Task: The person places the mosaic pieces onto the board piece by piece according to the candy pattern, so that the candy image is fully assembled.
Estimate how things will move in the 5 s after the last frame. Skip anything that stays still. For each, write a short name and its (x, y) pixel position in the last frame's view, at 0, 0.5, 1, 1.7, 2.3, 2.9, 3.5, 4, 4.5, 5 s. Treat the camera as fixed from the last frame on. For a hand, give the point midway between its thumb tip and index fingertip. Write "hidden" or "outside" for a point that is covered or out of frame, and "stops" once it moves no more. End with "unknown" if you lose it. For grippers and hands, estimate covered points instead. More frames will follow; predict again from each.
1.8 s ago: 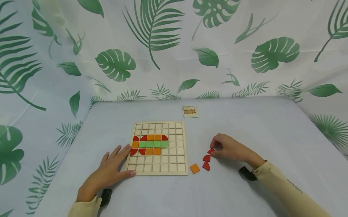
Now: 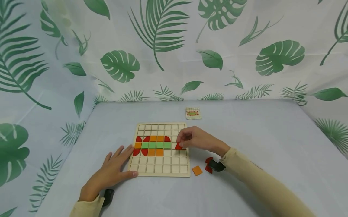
red quarter-circle tile: (178, 146) (169, 151) (167, 152) stops
red quarter-circle tile: (209, 160) (209, 160) (209, 160) (209, 160) (209, 160) (209, 160) (209, 160) (209, 161) (208, 157) (206, 151)
right hand: (185, 144) (176, 147) (173, 149) (173, 150) (175, 148) (190, 147) (209, 156) (214, 161) (213, 157) (212, 149)

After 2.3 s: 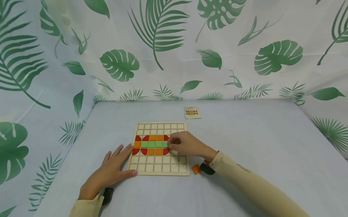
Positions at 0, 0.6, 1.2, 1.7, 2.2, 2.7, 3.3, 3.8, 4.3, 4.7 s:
red quarter-circle tile: (208, 160) (208, 160) (208, 160) (208, 159) (207, 155) (205, 150) (195, 139) (184, 133) (176, 133) (174, 137)
right hand: (175, 147) (190, 146) (208, 154) (213, 160) (212, 156) (211, 148) (201, 136) (191, 130) (183, 132) (181, 135)

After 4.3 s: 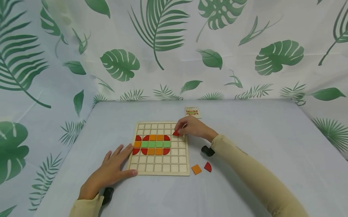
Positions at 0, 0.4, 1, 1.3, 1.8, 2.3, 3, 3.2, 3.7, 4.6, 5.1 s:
orange square tile: (197, 169) (197, 169) (197, 169) (197, 169) (197, 169) (197, 169) (197, 169) (197, 169) (197, 169) (198, 167) (192, 158)
right hand: (183, 132) (181, 135) (181, 137) (181, 137) (183, 134) (193, 138) (204, 155) (203, 160) (202, 169) (204, 165) (196, 155)

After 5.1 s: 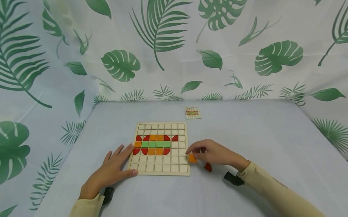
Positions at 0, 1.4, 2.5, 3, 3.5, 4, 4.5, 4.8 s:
orange square tile: (192, 159) (177, 141) (175, 145) stops
right hand: (196, 155) (184, 139) (182, 143) (182, 143) (189, 143) (201, 150) (212, 161) (213, 166)

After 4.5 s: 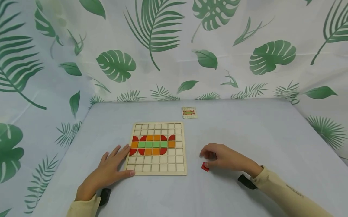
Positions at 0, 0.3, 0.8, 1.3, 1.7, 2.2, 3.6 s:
red quarter-circle tile: (205, 167) (205, 166) (206, 167) (204, 164) (196, 158) (184, 150) (172, 150)
right hand: (208, 160) (209, 165) (212, 167) (209, 165) (203, 157) (191, 149) (178, 149)

